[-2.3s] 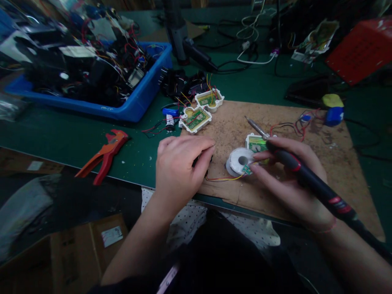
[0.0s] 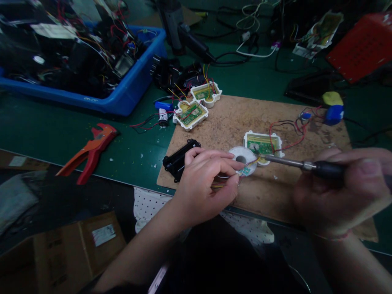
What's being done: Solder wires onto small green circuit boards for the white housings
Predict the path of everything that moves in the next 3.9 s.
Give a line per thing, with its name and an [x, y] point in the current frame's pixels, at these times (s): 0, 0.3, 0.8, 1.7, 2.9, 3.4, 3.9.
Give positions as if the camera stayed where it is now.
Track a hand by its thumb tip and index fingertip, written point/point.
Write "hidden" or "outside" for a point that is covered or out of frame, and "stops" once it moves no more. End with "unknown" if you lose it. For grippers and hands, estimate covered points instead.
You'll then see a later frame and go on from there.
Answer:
black and red soldering iron: [319, 176] [323, 176] [318, 176] [317, 176] outside [391, 61] [389, 61]
blue battery pack: [334, 114] [334, 114] [334, 114] [334, 114] [334, 114] [334, 114] [309, 115]
left hand: [233, 176]/[235, 179] [233, 176]/[234, 180] [234, 175]/[234, 178] [235, 176]/[235, 180] [233, 175]/[237, 179] [232, 175]/[236, 180] [227, 191]/[224, 161]

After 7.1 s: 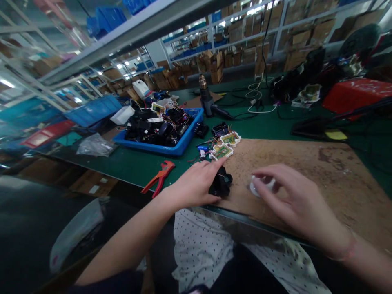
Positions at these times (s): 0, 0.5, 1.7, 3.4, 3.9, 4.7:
black plastic holder with wires: [220, 183] [216, 189] [217, 194] [215, 181] stops
small green circuit board: hidden hidden hidden [383, 204] [259, 185] [257, 185]
left hand: [220, 199]/[229, 157] [225, 208]/[206, 163] [221, 211]/[218, 177] [230, 212]/[218, 175] [225, 216]/[212, 185] [232, 188]/[243, 184]
right hand: [257, 185]/[254, 178] [223, 184]/[224, 187] [242, 207]/[240, 201] [387, 213]/[387, 202] [265, 190]/[255, 182] [279, 164]/[278, 153]

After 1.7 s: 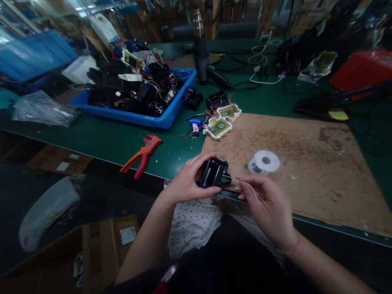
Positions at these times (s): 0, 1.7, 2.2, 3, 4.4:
black and red soldering iron: [355, 96] [355, 96] [355, 96] [355, 96] outside
black plastic holder with wires: [213, 173] [210, 159] stops
small green circuit board: hidden [379, 183] [262, 165] stops
left hand: [217, 191]/[215, 155] [227, 191]/[218, 153] [223, 196]/[211, 164] [234, 168]/[249, 164] [249, 169]/[248, 169]
right hand: [242, 188]/[240, 181] [383, 191]/[383, 181] [271, 170]/[259, 161] [291, 142]/[292, 129] [354, 84]/[355, 95]

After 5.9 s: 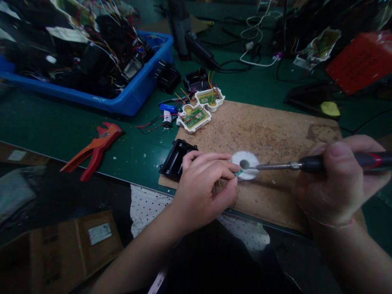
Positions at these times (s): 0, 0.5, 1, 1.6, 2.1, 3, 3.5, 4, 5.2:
black and red soldering iron: [328, 163] [311, 165] [304, 165] [302, 166] [313, 165] [276, 162] stops
left hand: [232, 179]/[233, 184] [230, 177]/[230, 183] [231, 177]/[230, 184] [230, 177]/[231, 184] [230, 177]/[230, 183] [232, 178]/[231, 184] [191, 181]/[201, 170] [199, 194]/[209, 200] [228, 173]/[229, 169]
right hand: [331, 149]/[326, 156] [303, 147]/[306, 161] [299, 149]/[300, 162] [298, 149]/[298, 160] [314, 149]/[312, 158] [238, 178]/[264, 131] [238, 177]/[261, 127] [236, 179]/[259, 128] [236, 178]/[258, 129]

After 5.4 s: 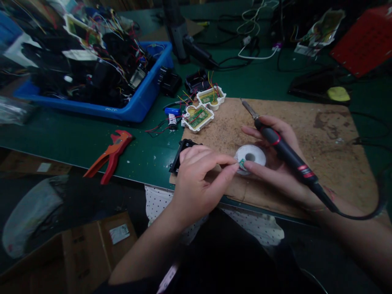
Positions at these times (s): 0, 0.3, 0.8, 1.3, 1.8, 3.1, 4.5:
black and red soldering iron: [282, 146] [282, 146] [291, 146] [335, 129] [322, 143] [308, 150] [308, 152]
left hand: [235, 165]/[234, 167] [238, 168]/[237, 171] [238, 172]/[238, 175] stops
right hand: [244, 170]/[261, 121] [245, 170]/[263, 121] [250, 170]/[275, 116] outside/[331, 117] [326, 126]/[324, 142] [298, 136]/[302, 150] [300, 137]/[303, 151]

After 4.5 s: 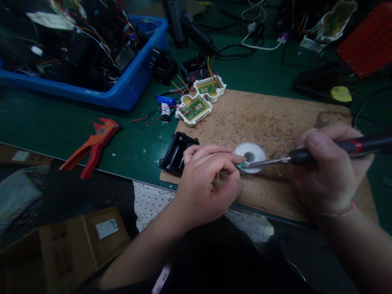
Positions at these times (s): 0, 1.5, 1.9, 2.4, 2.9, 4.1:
black and red soldering iron: [315, 154] [289, 148] [288, 149] stops
left hand: [235, 172]/[235, 178] [230, 175]/[234, 172] [203, 187]/[219, 188] [232, 175]/[235, 171] [232, 170]/[233, 171] [233, 169]/[234, 173]
right hand: [310, 137]/[310, 152] [243, 170]/[273, 113] [243, 172]/[271, 115] [243, 172]/[270, 118] [243, 171]/[269, 118] [246, 166]/[270, 117]

